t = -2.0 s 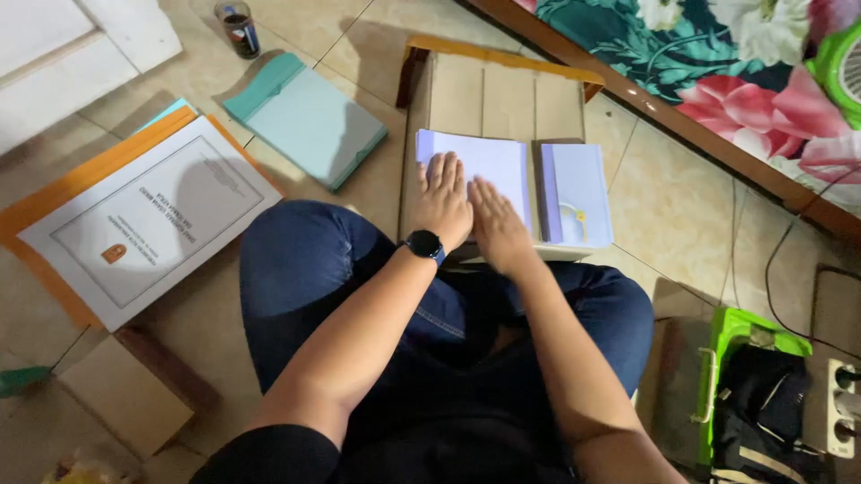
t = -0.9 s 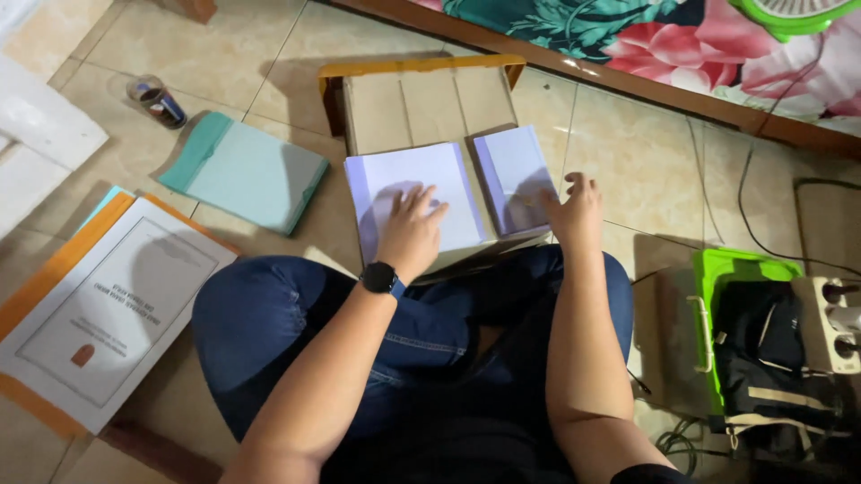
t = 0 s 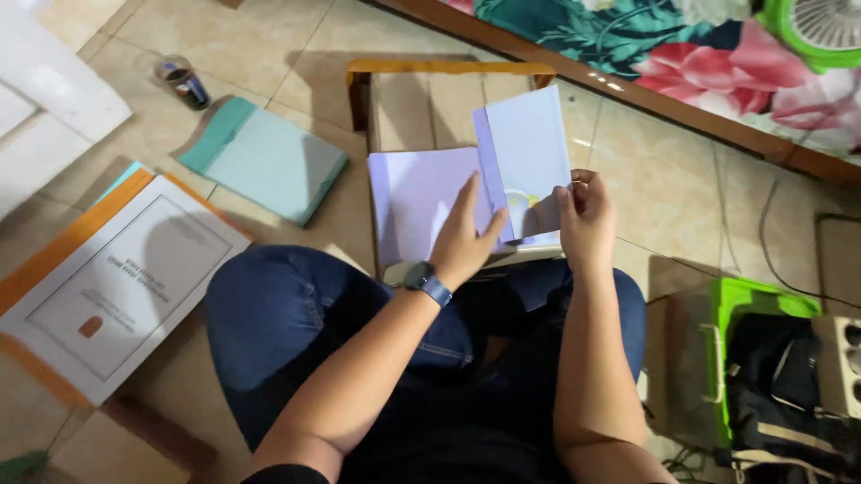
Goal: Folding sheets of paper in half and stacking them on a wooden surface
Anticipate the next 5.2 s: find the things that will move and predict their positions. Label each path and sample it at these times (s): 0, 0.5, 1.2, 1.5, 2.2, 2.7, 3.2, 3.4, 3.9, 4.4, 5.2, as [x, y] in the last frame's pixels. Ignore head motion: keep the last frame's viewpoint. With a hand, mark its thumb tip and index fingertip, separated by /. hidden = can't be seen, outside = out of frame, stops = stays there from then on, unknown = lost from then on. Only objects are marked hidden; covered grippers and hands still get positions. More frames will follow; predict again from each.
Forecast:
stack of unfolded lavender sheets: [424, 204] [424, 204] [424, 204] [424, 204] [424, 204] [424, 204] [424, 204] [424, 204] [436, 201] [464, 191] [440, 179]
lavender paper sheet: [525, 164] [449, 177] [430, 197] [430, 199] [428, 200] [430, 202] [430, 202] [430, 202] hidden hidden hidden
left hand: [505, 209]/[476, 171] [438, 193]/[438, 206] [380, 209]/[374, 213] [382, 209]/[365, 176] [426, 207]/[418, 177] [418, 211]/[408, 174] [418, 212]/[410, 176] [419, 215]/[412, 177] [394, 189]/[374, 178] [397, 186]/[366, 133] [405, 191]/[380, 183]
right hand: [565, 193]/[570, 179] [473, 218]/[474, 205] [479, 223]/[490, 205] [480, 228]/[490, 210] [477, 232]/[490, 191] [420, 184]/[414, 152] [439, 243]/[428, 207] [451, 225]/[448, 209] [482, 201]/[502, 176] [501, 202]/[562, 162] [484, 195]/[492, 181]

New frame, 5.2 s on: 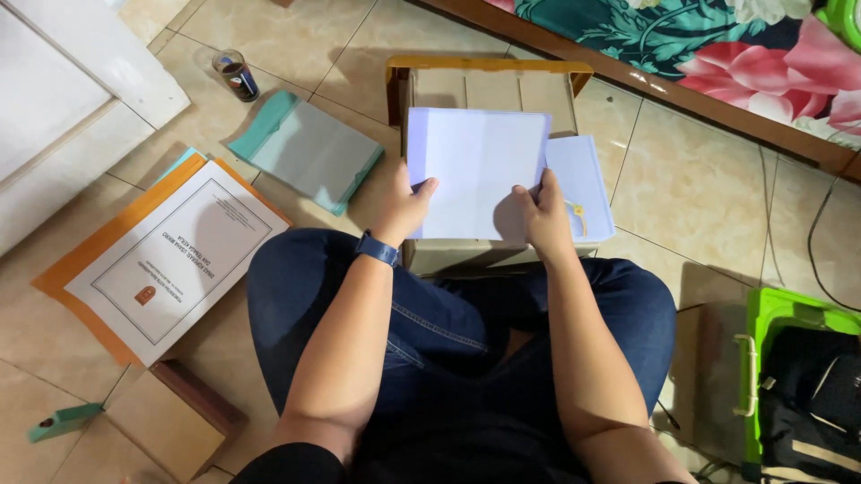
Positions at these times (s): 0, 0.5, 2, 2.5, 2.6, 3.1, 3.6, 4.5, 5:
stack of unfolded lavender sheets: [476, 175] [468, 193] [459, 199] stops
lavender paper sheet: [579, 188] [579, 188] [579, 188] [569, 180] [567, 178] [497, 184] [472, 176] [462, 194] [463, 194]
left hand: [441, 186]/[417, 178] [421, 191]/[404, 161] [541, 245]/[563, 211] [544, 249]/[558, 223] [546, 252]/[561, 223] [502, 202]/[483, 227] [419, 182]/[412, 192] [467, 258]/[453, 189] [468, 256]/[457, 194]
right hand: [521, 191]/[530, 179] [505, 196]/[513, 186] [608, 210]/[623, 194] [584, 208]/[610, 189] [600, 204]/[602, 197] [510, 211]/[516, 191] [522, 216]/[540, 183] [511, 233]/[526, 193] [512, 233]/[527, 190]

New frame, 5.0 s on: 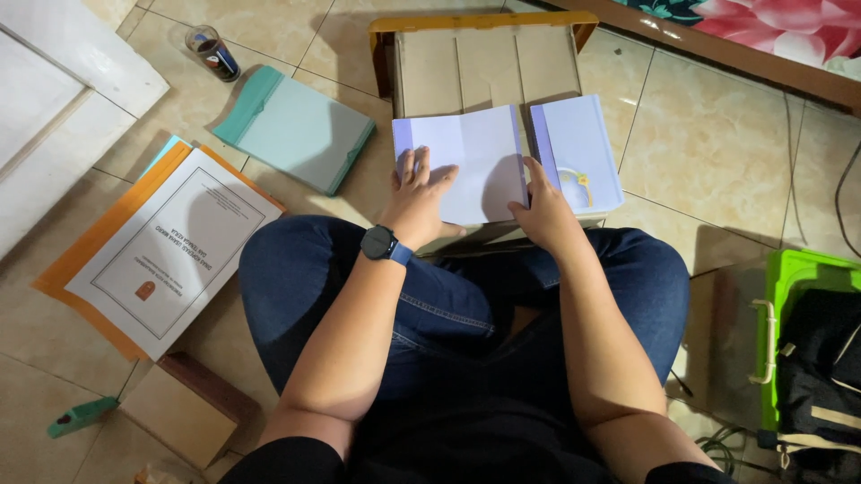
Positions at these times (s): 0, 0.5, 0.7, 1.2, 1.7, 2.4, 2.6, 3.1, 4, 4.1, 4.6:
lavender paper sheet: [457, 168] [450, 170] [432, 180] [432, 180] [432, 180] [432, 180] [432, 180] [432, 180] [432, 180] [432, 180] hidden
lavender paper sheet: [576, 155] [576, 155] [576, 155] [576, 155] [576, 155] [576, 155] [565, 155] [567, 155] [466, 149] [474, 153] [451, 160]
left hand: [466, 233]/[452, 168] [464, 235]/[453, 170] [464, 234]/[451, 170] [458, 232]/[456, 171] [463, 241]/[462, 185] [475, 190]/[464, 184] [476, 191]/[464, 184] [476, 191]/[466, 184] [470, 158]/[455, 198] [463, 159]/[451, 192] [405, 167]/[392, 171]
right hand: [512, 206]/[526, 159] [494, 218]/[513, 158] [480, 235]/[494, 177] [481, 228]/[504, 164] [493, 221]/[504, 183] [553, 186]/[605, 174] [540, 195]/[578, 175] [543, 191]/[569, 177] [462, 199]/[498, 151] [494, 190]/[503, 164] [501, 178]/[516, 155]

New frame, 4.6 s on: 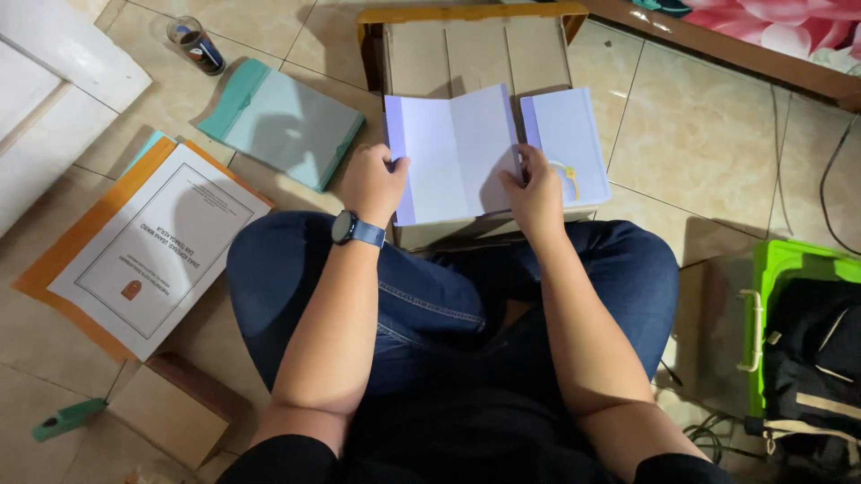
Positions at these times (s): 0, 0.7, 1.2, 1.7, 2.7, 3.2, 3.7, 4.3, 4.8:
lavender paper sheet: [452, 157] [451, 161] [453, 163] [447, 164] [454, 180] stops
lavender paper sheet: [565, 147] [565, 147] [565, 147] [565, 147] [565, 147] [565, 147] [571, 151] [597, 150] [500, 109]
left hand: [405, 164]/[392, 168] [394, 165]/[389, 168] [398, 167]/[392, 171] [442, 168]/[427, 140] [425, 171]/[411, 140] [427, 174]/[408, 143] [471, 185]/[473, 167] [467, 183]/[468, 170] [436, 150]/[417, 131]
right hand: [502, 175]/[518, 152] [501, 180]/[516, 161] [503, 183]/[518, 160] [505, 186]/[520, 158] [489, 184]/[486, 150] [512, 178]/[517, 147] [551, 186]/[603, 154] [651, 165]/[652, 151] [555, 160]/[563, 149]

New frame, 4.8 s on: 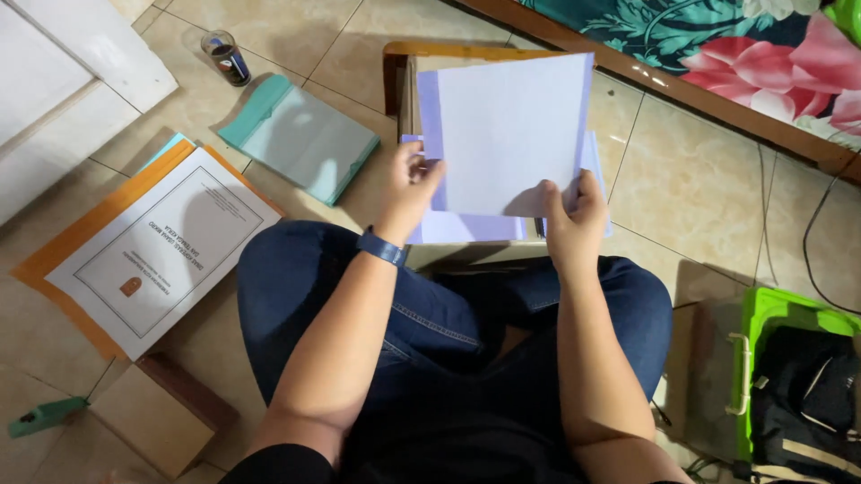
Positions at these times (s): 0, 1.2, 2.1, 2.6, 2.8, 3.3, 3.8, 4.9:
stack of unfolded lavender sheets: [461, 219] [461, 219] [461, 219] [461, 219] [467, 192] [491, 178] [494, 173] [465, 194]
lavender paper sheet: [506, 136] [463, 183] [460, 188] [460, 188] hidden hidden hidden hidden
left hand: [442, 168]/[426, 150] [411, 196]/[400, 173] [439, 195]/[418, 180] [443, 200]/[427, 191] [430, 179]/[404, 166] [432, 159]/[418, 145] [449, 185]/[433, 158] [476, 207]/[467, 175]
right hand: [554, 186]/[561, 177] [512, 211]/[525, 185] [461, 177]/[453, 141] [475, 232]/[472, 197] [502, 215]/[519, 184] [504, 184]/[538, 169] [515, 203]/[526, 184] [499, 226]/[501, 200]

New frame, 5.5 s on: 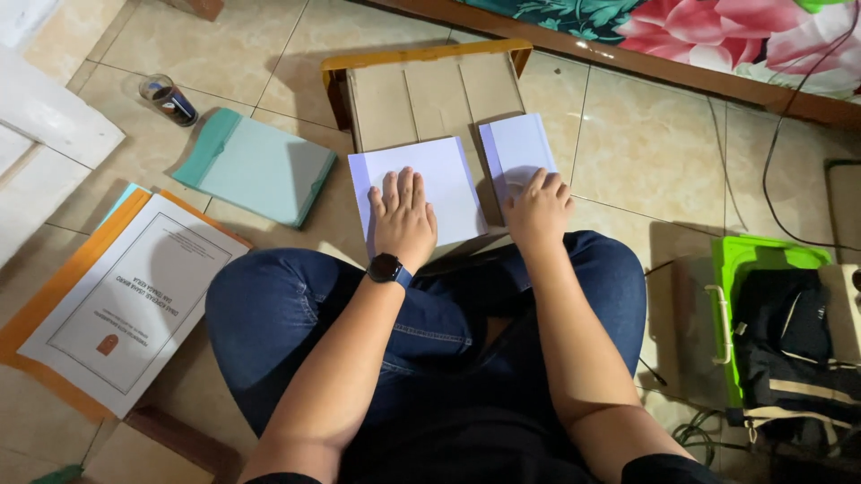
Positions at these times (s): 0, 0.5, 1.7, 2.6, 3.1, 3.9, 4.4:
lavender paper sheet: [521, 165] [532, 142] [417, 186] [418, 188] [418, 187] [408, 188] [406, 185]
left hand: [429, 205]/[418, 176] [428, 203]/[415, 173] [371, 200]/[350, 171] [373, 201]/[349, 167] [377, 202]/[359, 171] [361, 206]/[366, 187] [381, 201]/[365, 182]
right hand: [507, 201]/[544, 172] [578, 168]/[573, 166] [473, 204]/[476, 183] [477, 205]/[478, 184] [477, 211]/[482, 187] [455, 240]/[453, 186] [430, 223]/[428, 190]

